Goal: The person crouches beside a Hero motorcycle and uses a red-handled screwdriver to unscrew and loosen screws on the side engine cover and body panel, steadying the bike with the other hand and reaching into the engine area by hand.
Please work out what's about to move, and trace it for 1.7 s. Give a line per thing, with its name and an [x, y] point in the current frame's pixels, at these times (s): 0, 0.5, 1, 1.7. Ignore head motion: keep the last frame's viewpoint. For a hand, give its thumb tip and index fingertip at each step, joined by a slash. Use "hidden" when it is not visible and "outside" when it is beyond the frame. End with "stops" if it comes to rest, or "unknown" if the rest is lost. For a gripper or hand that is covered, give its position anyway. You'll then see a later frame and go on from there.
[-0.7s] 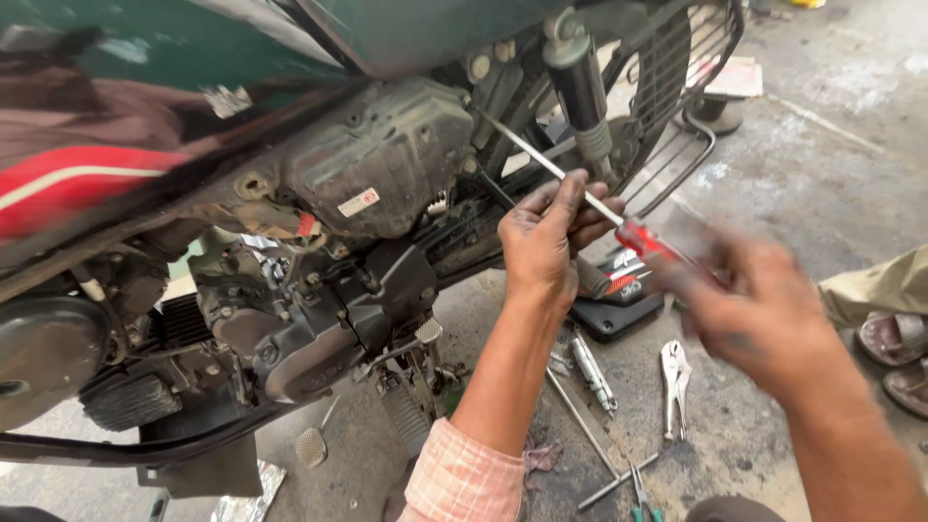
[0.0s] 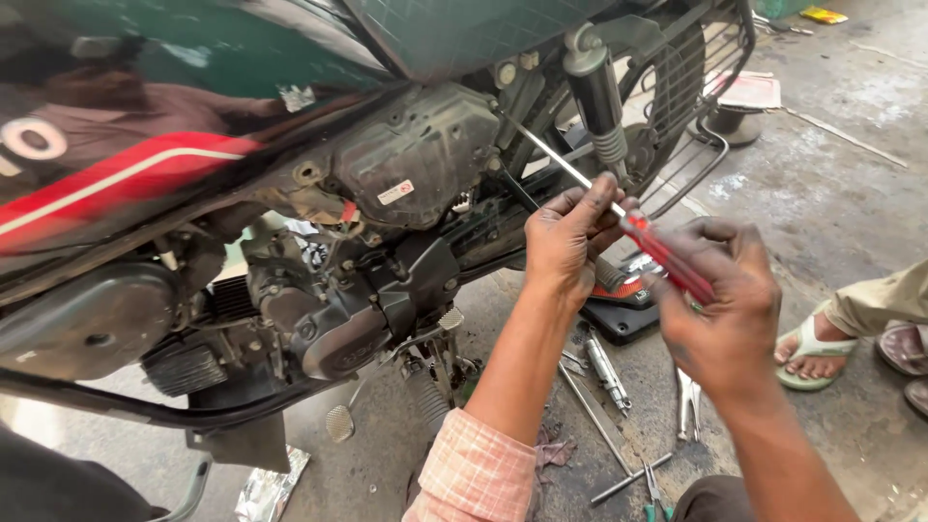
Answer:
red-handled screwdriver: [618, 209] [624, 219] [639, 214] [635, 216]
left hand: [598, 182]/[609, 185] [597, 186]/[606, 192] [621, 190]/[631, 186] [611, 191]/[610, 170]
right hand: [658, 269]/[672, 240] [683, 283]/[699, 232] [704, 281]/[707, 243] [704, 273]/[716, 238]

